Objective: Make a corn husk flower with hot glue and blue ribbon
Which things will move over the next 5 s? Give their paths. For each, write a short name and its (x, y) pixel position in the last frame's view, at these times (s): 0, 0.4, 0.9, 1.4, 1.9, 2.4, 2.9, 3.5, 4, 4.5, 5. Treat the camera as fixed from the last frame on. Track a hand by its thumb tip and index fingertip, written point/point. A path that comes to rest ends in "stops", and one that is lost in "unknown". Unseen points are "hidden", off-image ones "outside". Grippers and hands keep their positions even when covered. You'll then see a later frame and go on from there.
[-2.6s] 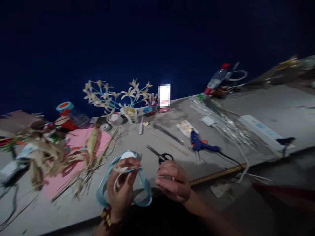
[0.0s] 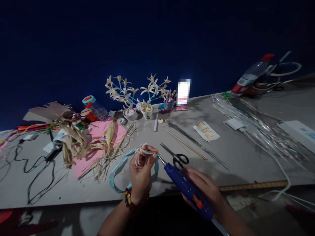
light blue ribbon: (116, 170) (116, 170) (116, 170) (116, 170) (116, 170) (111, 163) (111, 165) (113, 165) (117, 164) (110, 167) (108, 172)
blue hot glue gun: (188, 189) (187, 188) (187, 188) (187, 189) (188, 190) (189, 191) (190, 191) (194, 181) (228, 153) (223, 152) (223, 152)
left hand: (155, 154)/(154, 152) (155, 153)/(154, 152) (155, 154)/(154, 152) (155, 154)/(154, 152) (156, 153)/(154, 152) (156, 153)/(154, 152) (155, 153)/(153, 152) (153, 153)/(152, 152) (156, 155)/(153, 153) (160, 153)/(155, 156) (160, 158)/(156, 162)
right hand: (186, 185)/(182, 180) (186, 183)/(182, 180) (187, 185)/(182, 181) (188, 184)/(184, 183) (189, 184)/(187, 188) (188, 186)/(184, 184) (190, 185)/(186, 187) (194, 181)/(190, 172) (236, 157)/(226, 149) (226, 153)/(222, 146) (167, 165)/(163, 173)

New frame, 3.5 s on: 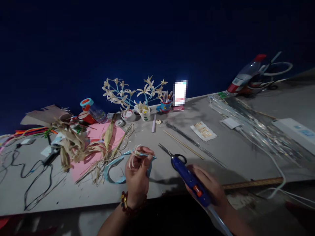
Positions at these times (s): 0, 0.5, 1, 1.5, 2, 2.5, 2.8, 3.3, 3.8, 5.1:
corn husk flower: (136, 153) (140, 153) (143, 152) (142, 156) (141, 157) (137, 160) (137, 161) (137, 162) (138, 168) (143, 171)
light blue ribbon: (108, 167) (112, 166) (105, 170) (103, 174) (102, 174) (103, 173) (103, 174) (105, 175) (107, 174) (114, 174)
blue hot glue gun: (190, 180) (222, 151) (218, 149) stops
left hand: (148, 154)/(147, 154) (151, 156)/(149, 154) (155, 154)/(151, 157) (155, 159)/(151, 163) (154, 161)/(150, 157) (151, 162)/(150, 159) (151, 163)/(150, 160) (152, 163)/(151, 162) (153, 169)/(153, 171) (154, 171)/(156, 170)
right hand: (190, 181)/(186, 172) (231, 156)/(221, 148) (220, 152)/(216, 145) (162, 166)/(159, 173) (161, 170)/(158, 175) (161, 178)/(156, 180) (161, 178)/(157, 182) (163, 179)/(159, 181) (167, 177)/(166, 178) (173, 179)/(175, 178)

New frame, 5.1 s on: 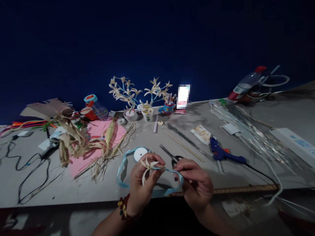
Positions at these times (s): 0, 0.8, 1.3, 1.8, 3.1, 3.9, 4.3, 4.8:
corn husk flower: (149, 168) (148, 180) (149, 183) (148, 166) (150, 162) (147, 156) (150, 157) (150, 157)
light blue ribbon: (121, 168) (121, 165) (132, 160) (130, 164) (130, 164) (124, 165) (120, 168) (118, 166)
left hand: (160, 168)/(162, 168) (157, 173)/(161, 172) (157, 172)/(160, 171) (160, 169)/(162, 171) (164, 171)/(162, 172) (161, 162)/(158, 160) stops
right hand: (179, 177)/(182, 176) (178, 181)/(178, 179) (171, 177)/(175, 181) (176, 172)/(179, 174) (162, 170)/(169, 169) (169, 166)/(170, 161) (170, 164)/(170, 169) (165, 165)/(167, 168)

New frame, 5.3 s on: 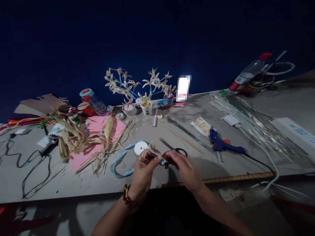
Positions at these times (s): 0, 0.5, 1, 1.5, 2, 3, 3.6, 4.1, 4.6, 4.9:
corn husk flower: (149, 151) (148, 153) (143, 156) (136, 159) (138, 164) (154, 170) (153, 158) (152, 155) (157, 157) (158, 157)
light blue ribbon: (116, 162) (114, 164) (113, 164) (112, 165) (108, 166) (107, 168) (107, 166) (109, 163) stops
black scissors: (172, 149) (172, 149) (172, 149) (172, 149) (172, 149) (172, 149) (172, 155) (180, 163) (177, 194) (174, 191)
left hand: (161, 157)/(158, 156) (158, 159)/(154, 159) (152, 160)/(149, 161) (141, 163)/(139, 161) (148, 168)/(145, 166) (160, 181)/(159, 177) (159, 166)/(155, 167) (161, 165)/(158, 167) (164, 164)/(160, 166) (165, 167)/(161, 168)
right hand: (170, 152)/(165, 163) (169, 156)/(167, 162) (190, 161)/(193, 168) (218, 182)/(221, 190) (216, 197)/(215, 194) (163, 182)/(166, 181) (175, 161)/(177, 160) (186, 167)/(189, 167) (187, 202)/(182, 206) (180, 196)/(179, 200)

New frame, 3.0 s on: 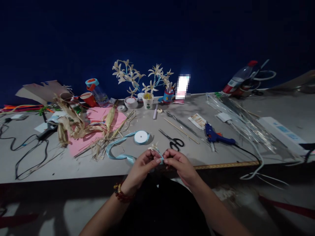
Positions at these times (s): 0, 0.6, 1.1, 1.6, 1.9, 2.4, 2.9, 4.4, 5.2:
corn husk flower: (155, 149) (153, 141) (153, 139) (157, 141) stops
light blue ribbon: (111, 145) (111, 143) (113, 141) (116, 140) stops
black scissors: (172, 140) (172, 140) (180, 148) (176, 174) (174, 170) (173, 168) (173, 166) (173, 168) (172, 165)
left hand: (161, 158)/(159, 156) (159, 148)/(156, 150) (161, 147)/(158, 150) (164, 147)/(160, 150) (165, 150)/(161, 151) (167, 152)/(162, 153) stops
right hand: (163, 160)/(166, 160) (174, 147)/(175, 147) (184, 152)/(186, 153) (184, 179)/(178, 187) (177, 173)/(176, 181) (174, 171)/(177, 178) (175, 170)/(173, 174) (171, 173)/(176, 179) (172, 171)/(173, 175)

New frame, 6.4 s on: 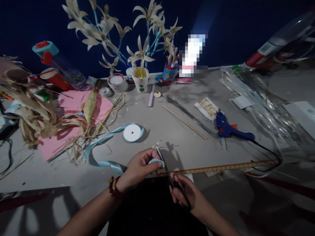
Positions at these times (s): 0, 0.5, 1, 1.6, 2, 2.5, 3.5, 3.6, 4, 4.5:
corn husk flower: (157, 147) (158, 146) (156, 147) (156, 147) (160, 148) (160, 146) (155, 151) (155, 149) (158, 148) (164, 149)
light blue ribbon: (89, 149) (89, 149) (87, 151) (82, 154) (94, 145) stops
black scissors: (171, 180) (171, 180) (195, 161) (185, 142) (185, 146) stops
left hand: (164, 163)/(159, 162) (163, 161)/(158, 161) (150, 155)/(147, 155) (131, 139)/(131, 138) (160, 149)/(156, 154) (162, 149)/(160, 153) (161, 157)/(157, 160) (161, 157)/(157, 159) (163, 154)/(158, 156) (167, 155)/(164, 156)
right hand: (173, 188)/(173, 187) (168, 184)/(170, 182) (186, 167)/(196, 169) (185, 147)/(195, 149) (189, 152)/(193, 150) (171, 161)/(167, 160) (166, 163)/(168, 166) (169, 160)/(168, 164) (167, 163)/(170, 165) (172, 159)/(172, 162)

